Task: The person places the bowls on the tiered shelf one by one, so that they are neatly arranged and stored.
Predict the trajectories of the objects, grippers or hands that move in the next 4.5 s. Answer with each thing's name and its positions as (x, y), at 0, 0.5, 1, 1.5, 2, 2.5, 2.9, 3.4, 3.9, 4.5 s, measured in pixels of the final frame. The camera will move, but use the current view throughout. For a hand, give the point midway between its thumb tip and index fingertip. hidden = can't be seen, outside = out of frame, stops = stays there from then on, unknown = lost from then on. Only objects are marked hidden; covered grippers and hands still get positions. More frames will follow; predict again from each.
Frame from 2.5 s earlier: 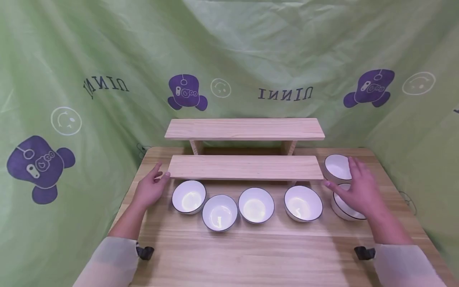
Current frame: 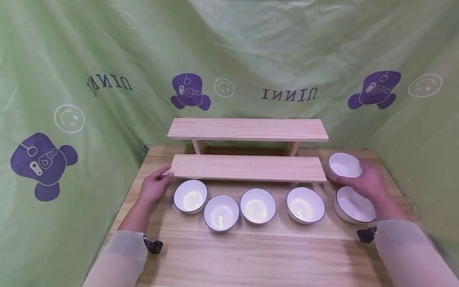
white bowl with dark rim: (345, 167) (347, 164) (349, 160) (351, 155) (344, 148) (332, 145) (323, 141) (313, 138) (301, 135) (286, 132)

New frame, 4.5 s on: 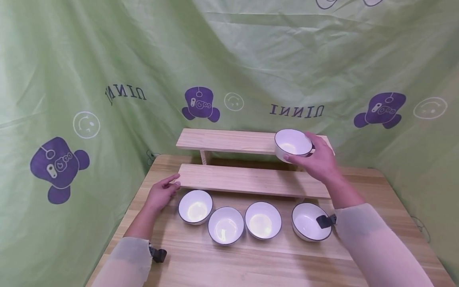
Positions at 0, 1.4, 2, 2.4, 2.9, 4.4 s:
white bowl with dark rim: (293, 145) (261, 139) (245, 137) (237, 135) (228, 135) (216, 133)
right hand: (297, 144) (264, 138) (248, 136) (239, 134) (232, 133) (223, 132)

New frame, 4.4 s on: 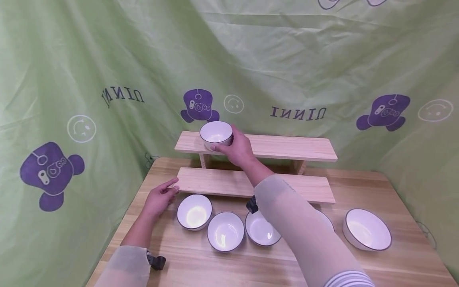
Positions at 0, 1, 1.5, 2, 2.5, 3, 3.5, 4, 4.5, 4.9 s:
right hand: (223, 134) (238, 135) (247, 139) (253, 142) (261, 143) (273, 146) (282, 148) (291, 153) (303, 160) (316, 168)

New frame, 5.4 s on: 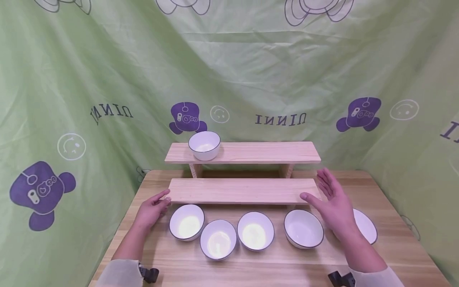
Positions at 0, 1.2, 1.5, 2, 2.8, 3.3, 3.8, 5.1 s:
white bowl with dark rim: (360, 227) (360, 227) (360, 227) (360, 227) (351, 226) (351, 226) (351, 220) (337, 200)
right hand: (316, 181) (340, 202) (345, 208) (354, 215) (359, 225) (359, 226) (359, 220) (342, 199)

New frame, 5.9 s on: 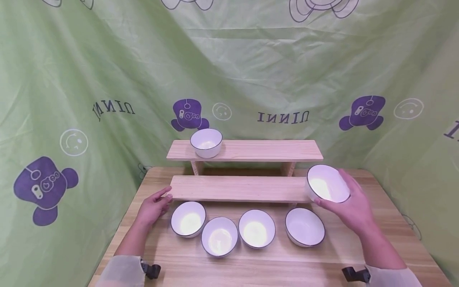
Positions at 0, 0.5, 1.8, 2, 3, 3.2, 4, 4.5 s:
white bowl with dark rim: (328, 186) (315, 178) (287, 164) (283, 162) (263, 151) (259, 149) (246, 144) (242, 142)
right hand: (331, 184) (319, 177) (291, 162) (286, 160) (265, 148) (260, 146) (248, 142) (245, 140)

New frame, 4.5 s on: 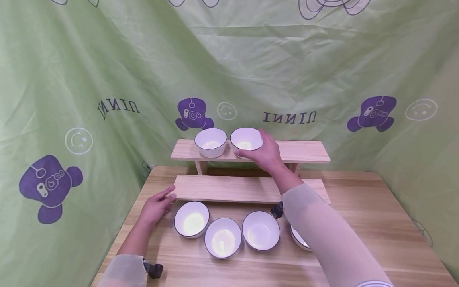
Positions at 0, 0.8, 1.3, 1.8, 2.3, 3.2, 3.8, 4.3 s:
right hand: (250, 140) (248, 137) (252, 139) (261, 142) (269, 146) (282, 155) (292, 164) (303, 176)

